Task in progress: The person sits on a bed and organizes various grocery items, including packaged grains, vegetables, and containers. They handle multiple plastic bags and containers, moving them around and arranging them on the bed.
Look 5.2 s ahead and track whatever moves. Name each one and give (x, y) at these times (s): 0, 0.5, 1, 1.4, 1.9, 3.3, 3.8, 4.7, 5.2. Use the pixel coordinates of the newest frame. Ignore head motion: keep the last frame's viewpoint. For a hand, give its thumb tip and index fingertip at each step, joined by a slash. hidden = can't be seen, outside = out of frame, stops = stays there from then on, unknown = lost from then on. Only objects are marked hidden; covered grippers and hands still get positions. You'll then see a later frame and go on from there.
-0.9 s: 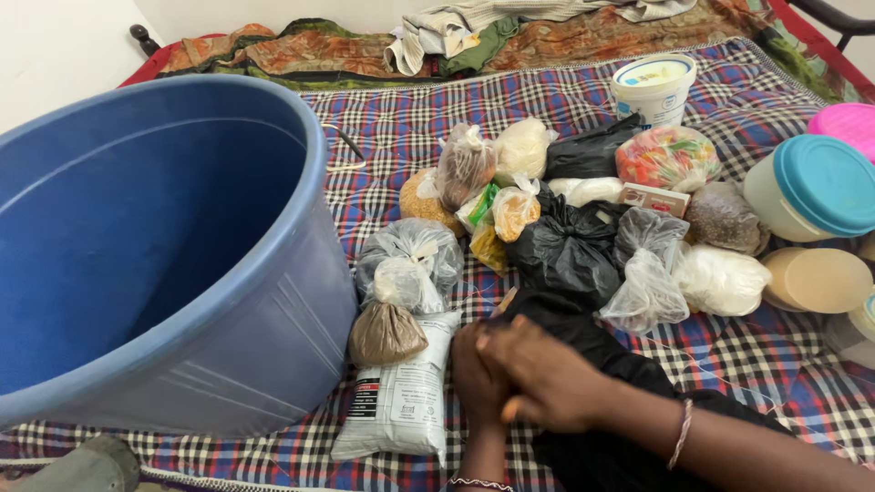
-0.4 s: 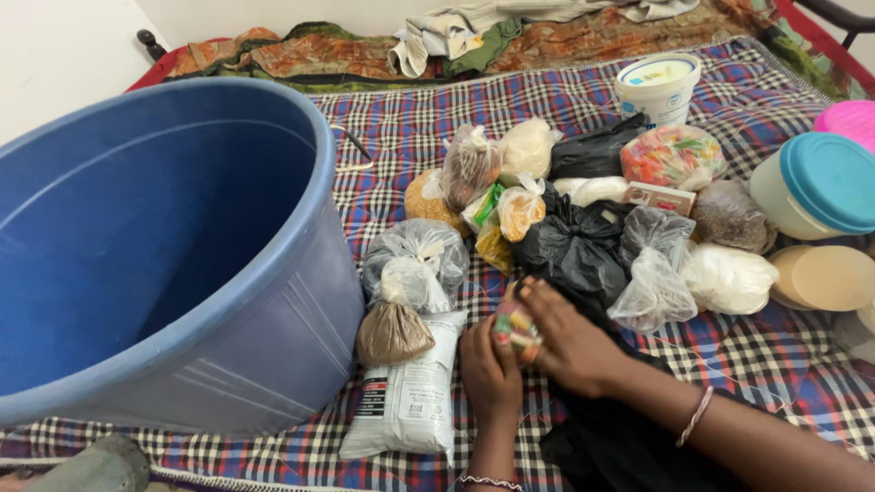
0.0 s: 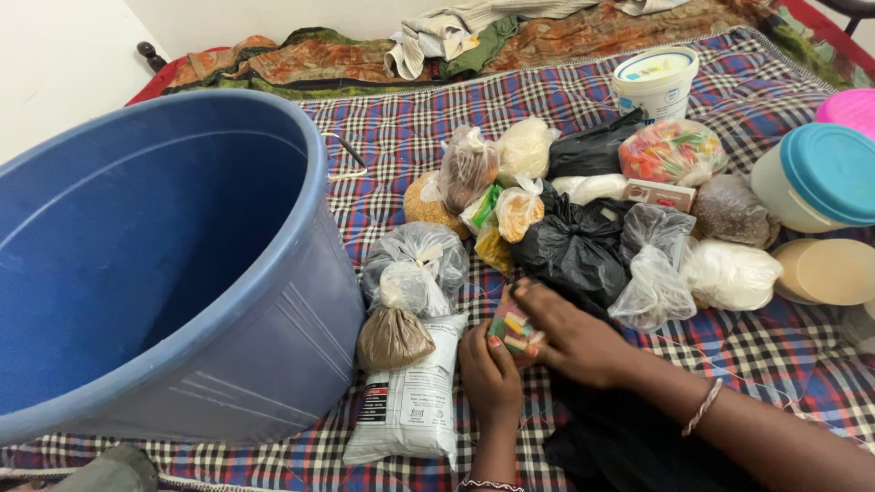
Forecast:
black cloth: (615, 424) (616, 420) (617, 431) (617, 430) (620, 425) (611, 406) (611, 420) (617, 433) (610, 418)
left hand: (496, 338)/(489, 323) (534, 358)/(487, 323) (494, 338)/(480, 311) (494, 340)/(481, 315) (492, 340)/(476, 316) (514, 339)/(482, 319) (492, 338)/(483, 312) (484, 339)/(477, 313) (540, 348)/(488, 312)
right hand: (528, 358)/(524, 290) (544, 346)/(537, 293) (529, 363)/(521, 306) (524, 343)/(518, 299) (509, 397)/(493, 339) (562, 301)/(560, 284) (534, 329)/(534, 286) (513, 369)/(498, 326) (548, 303)/(550, 293)

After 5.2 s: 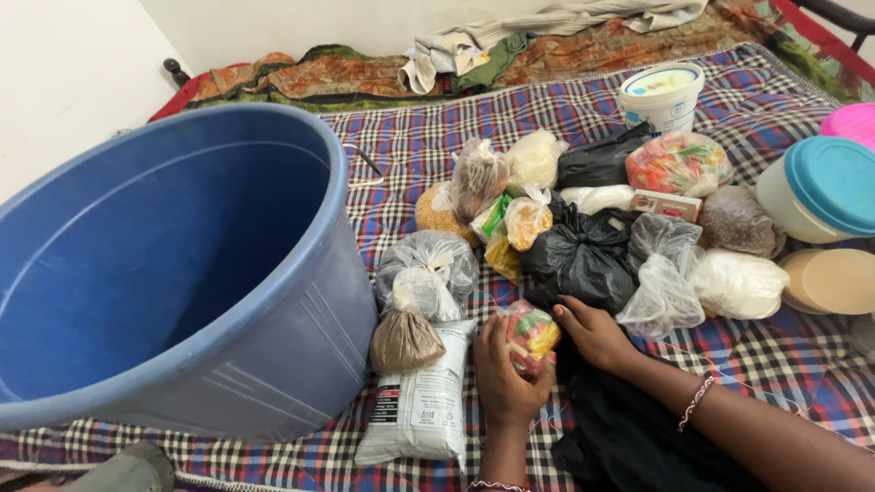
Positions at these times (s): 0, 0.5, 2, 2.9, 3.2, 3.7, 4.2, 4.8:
small clear bag of colorful wrapped cubes: (528, 336) (504, 308) (518, 329) (515, 318) (510, 332) stops
left hand: (551, 352)/(498, 316) (505, 336)/(489, 310) (503, 341)/(487, 311) (501, 344)/(487, 310) (502, 343)/(486, 310) (502, 342)/(484, 312) (500, 346)/(485, 315) (508, 341)/(484, 314)
right hand: (558, 308)/(559, 298) (531, 368)/(504, 335) (546, 337)/(540, 288) (531, 373)/(501, 336) (550, 337)/(528, 296) (564, 336)/(550, 316) (530, 374)/(510, 323) (541, 356)/(539, 294)

